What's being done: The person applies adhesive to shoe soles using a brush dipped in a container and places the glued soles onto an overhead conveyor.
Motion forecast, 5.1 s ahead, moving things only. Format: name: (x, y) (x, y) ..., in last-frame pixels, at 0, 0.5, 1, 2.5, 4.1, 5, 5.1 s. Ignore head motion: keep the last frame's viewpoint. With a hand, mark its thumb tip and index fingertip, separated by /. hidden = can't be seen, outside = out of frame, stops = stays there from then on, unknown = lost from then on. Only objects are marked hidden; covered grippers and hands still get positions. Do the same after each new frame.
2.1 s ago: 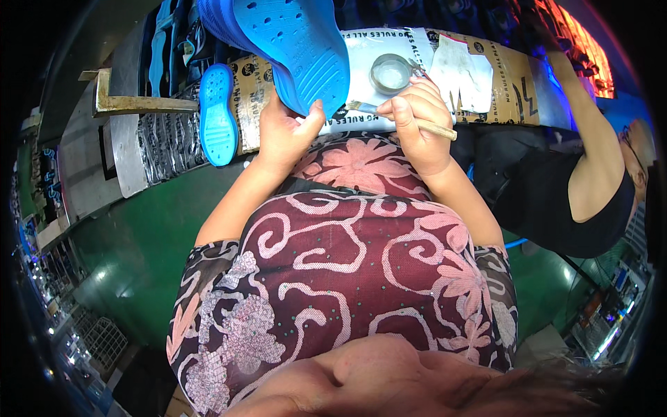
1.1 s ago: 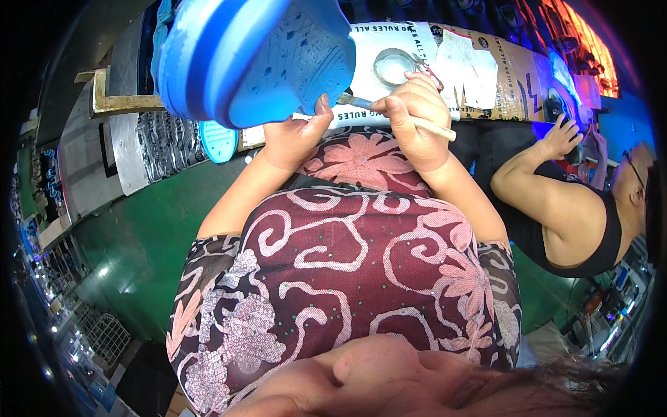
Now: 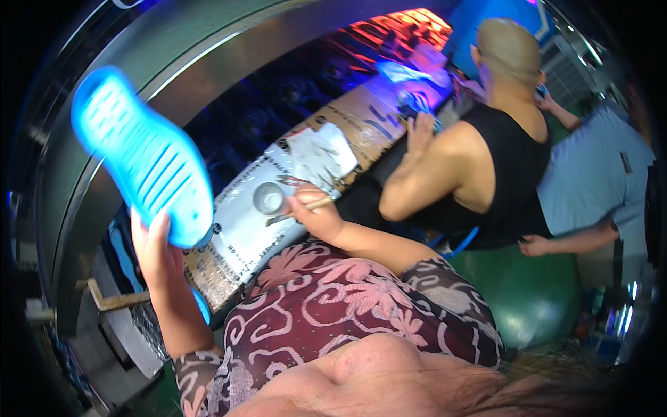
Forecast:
blue shoe sole: (144, 158) outside outside outside hidden hidden hidden
blue shoe sole: (200, 303) hidden hidden hidden (223, 274) (186, 228) (184, 224)
wooden-handled glue brush: (300, 211) (326, 192) (333, 187) (352, 189) (287, 189) (290, 183) (276, 209)
left hand: (159, 210)/(151, 180) outside/(213, 5) outside outside (216, 298)/(221, 292) (217, 259)/(205, 251) (217, 256)/(204, 247)
right hand: (288, 202)/(290, 213) (325, 176)/(317, 192) (330, 172)/(325, 188) (349, 176)/(342, 190) (277, 187)/(284, 189) (291, 165)/(283, 181) (273, 191)/(270, 207)

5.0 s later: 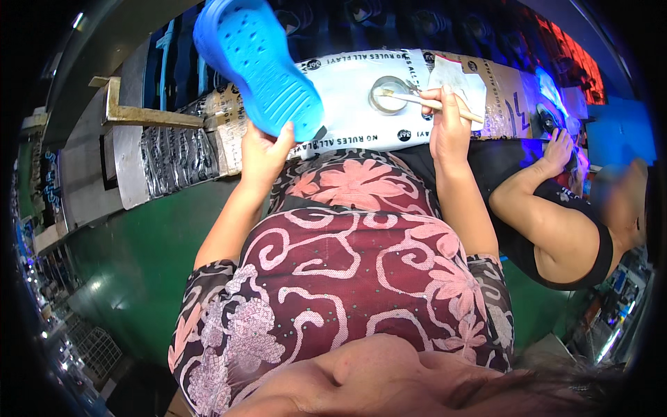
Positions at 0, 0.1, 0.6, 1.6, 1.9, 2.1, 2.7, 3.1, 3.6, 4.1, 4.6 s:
blue shoe sole: (263, 69) (266, 65) (270, 65) (266, 74) (254, 84) (272, 88) (205, 43) hidden hidden hidden hidden
wooden-handled glue brush: (431, 103) (407, 123) (373, 139) (373, 135) (369, 139) (381, 133) (418, 132) (435, 133) (419, 115) (383, 87) (388, 92)
left hand: (289, 124)/(278, 106) (295, 121)/(282, 102) (299, 126)/(284, 104) (301, 126)/(290, 109) (302, 124)/(289, 104) (305, 128)/(299, 110) (285, 109)/(259, 78) unknown
right hand: (447, 89)/(424, 95) (421, 101)/(400, 112) (375, 118)/(369, 129) (371, 118)/(370, 129) (369, 119)/(367, 132) (378, 112)/(372, 125) (408, 110)/(397, 123) (428, 109)/(409, 120) (437, 108)/(417, 110) (408, 82)/(395, 88) (414, 87)/(404, 92)

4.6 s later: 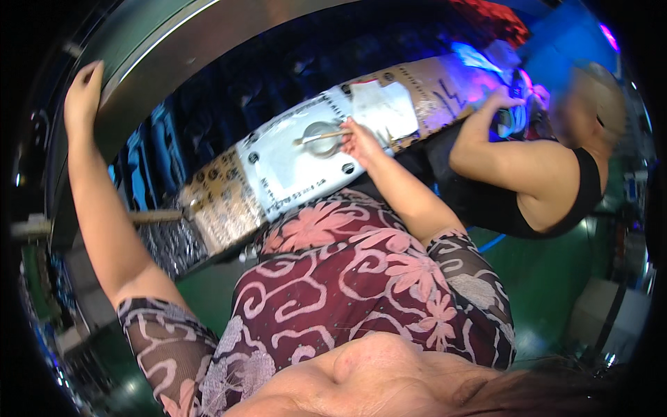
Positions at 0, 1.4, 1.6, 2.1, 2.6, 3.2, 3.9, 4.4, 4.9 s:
wooden-handled glue brush: (323, 137) (305, 143) stops
right hand: (349, 120)/(342, 129) (408, 301)/(408, 302) (411, 296)/(409, 298) (412, 292)/(411, 294) (413, 281)/(412, 283) (423, 238)/(421, 240) (388, 190)/(389, 187) (412, 112)/(411, 107) (488, 143)/(491, 136)

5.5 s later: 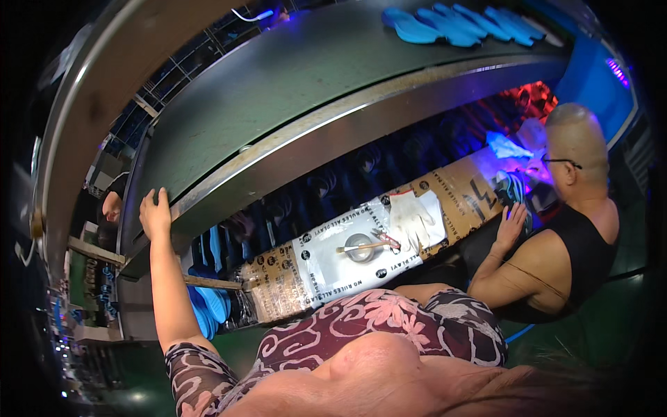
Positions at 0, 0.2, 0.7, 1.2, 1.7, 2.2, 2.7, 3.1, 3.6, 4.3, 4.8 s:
stack of blue shoe soles: (213, 298) (213, 298) (213, 298) (213, 298) (213, 298) (213, 298) (213, 298) (213, 298) (213, 298) (216, 291) (249, 331)
left hand: (165, 186)/(155, 187) (172, 189)/(164, 187) (178, 198)/(174, 211) (182, 204)/(173, 209) (176, 198)/(172, 208) (169, 204)/(175, 211) (166, 207)/(170, 207) (165, 205)/(168, 202) (195, 209)/(190, 202) (218, 311)/(222, 311) (245, 360)/(246, 350)
right hand: (508, 219)/(511, 209) (448, 246)/(446, 239) (448, 262)/(450, 257) (471, 220)/(477, 200) (518, 225)/(522, 205) (541, 212)/(542, 197) (513, 171)/(512, 161) (513, 171)/(513, 162) (508, 184)/(509, 174) (485, 180)/(488, 167) (466, 208)/(469, 193)

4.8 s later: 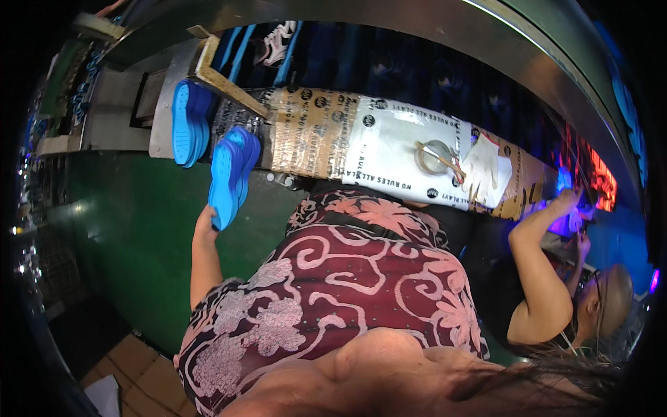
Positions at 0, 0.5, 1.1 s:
stack of blue shoe soles: (231, 177) (327, 137) (331, 136)
left hand: (214, 212)/(219, 199) (298, 178)/(301, 165) (181, 155)/(186, 157)
right hand: (568, 221)/(573, 211) (547, 259)/(552, 251) (502, 238)/(504, 235)

